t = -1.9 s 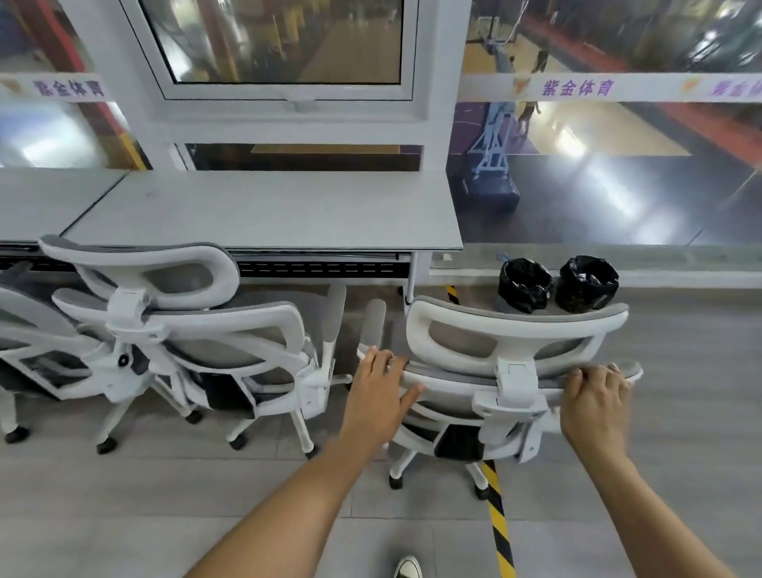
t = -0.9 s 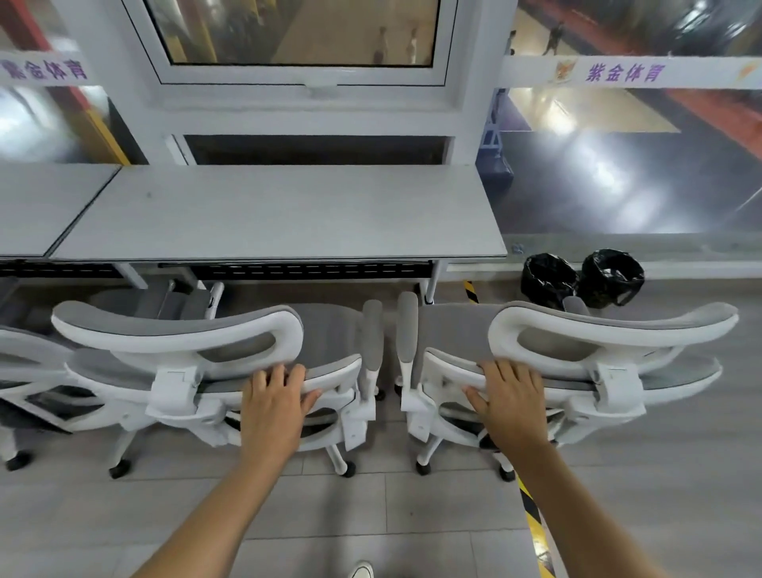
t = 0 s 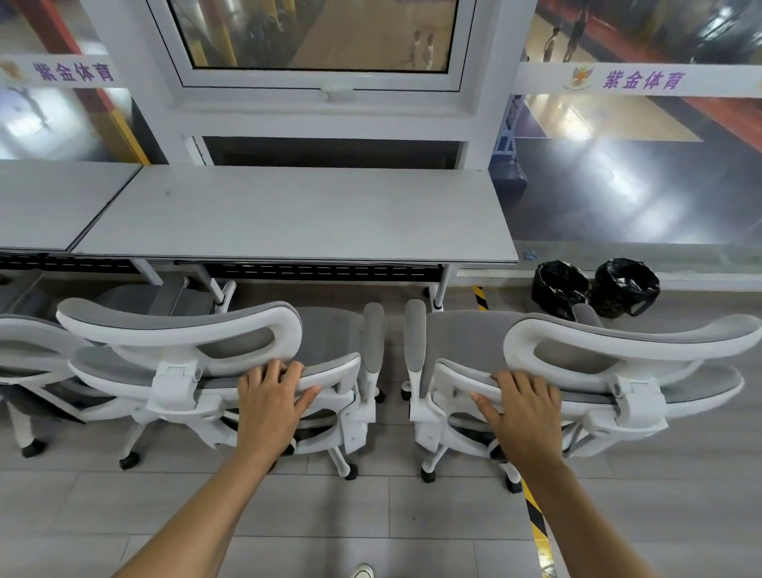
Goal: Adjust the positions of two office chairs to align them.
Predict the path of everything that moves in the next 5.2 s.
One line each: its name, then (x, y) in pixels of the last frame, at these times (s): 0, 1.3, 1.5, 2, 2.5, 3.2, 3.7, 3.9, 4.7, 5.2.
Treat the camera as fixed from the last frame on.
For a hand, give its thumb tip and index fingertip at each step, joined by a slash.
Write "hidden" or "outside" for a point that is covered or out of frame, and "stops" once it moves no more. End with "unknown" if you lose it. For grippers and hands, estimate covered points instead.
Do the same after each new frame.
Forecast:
white office chair with grey seat: (577, 387) (400, 414) (400, 414) (400, 414) (400, 414) (400, 414) (400, 414) (400, 414) hidden hidden
white office chair with grey seat: (226, 381) (249, 385) stops
white office chair with grey seat: (48, 364) (48, 364) (48, 364) (48, 364) (48, 364) outside outside outside outside outside
left hand: (315, 386)/(295, 377) (267, 411)/(267, 392) (150, 424)/(157, 403) outside outside outside outside outside outside outside
right hand: (481, 393)/(499, 384) (419, 391)/(418, 369) (297, 385)/(294, 358) outside outside outside outside outside outside outside

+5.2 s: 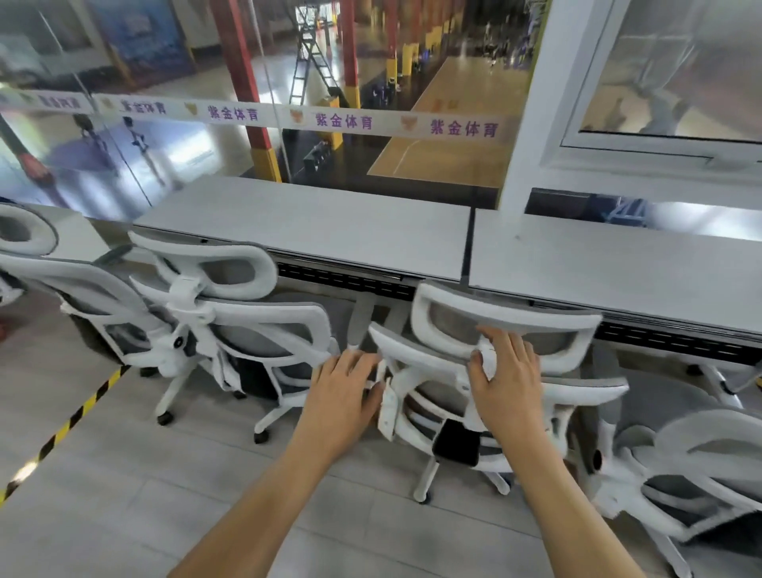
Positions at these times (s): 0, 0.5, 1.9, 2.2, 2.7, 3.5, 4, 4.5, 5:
white office chair with grey seat: (488, 387) (488, 387) (464, 369) (461, 361) (251, 332) stops
white office chair with grey seat: (232, 322) (232, 322) (210, 313) (212, 313) (217, 314) (217, 314) (245, 319) (244, 328) (247, 325)
left hand: (369, 384)/(368, 362) (208, 357)/(210, 342) (274, 319)/(281, 307) (278, 322)/(284, 310) (231, 324)/(246, 310) outside/(12, 291) (47, 268)/(55, 259) (58, 270)/(62, 265) (50, 262)/(57, 261)
right hand: (465, 356)/(468, 331) (289, 336)/(293, 318) (367, 336)/(380, 331) (368, 334)/(382, 330) (297, 302)/(306, 289) (87, 293)/(94, 280) (124, 278)/(141, 272) (127, 292)/(140, 284) (127, 286)/(144, 279)

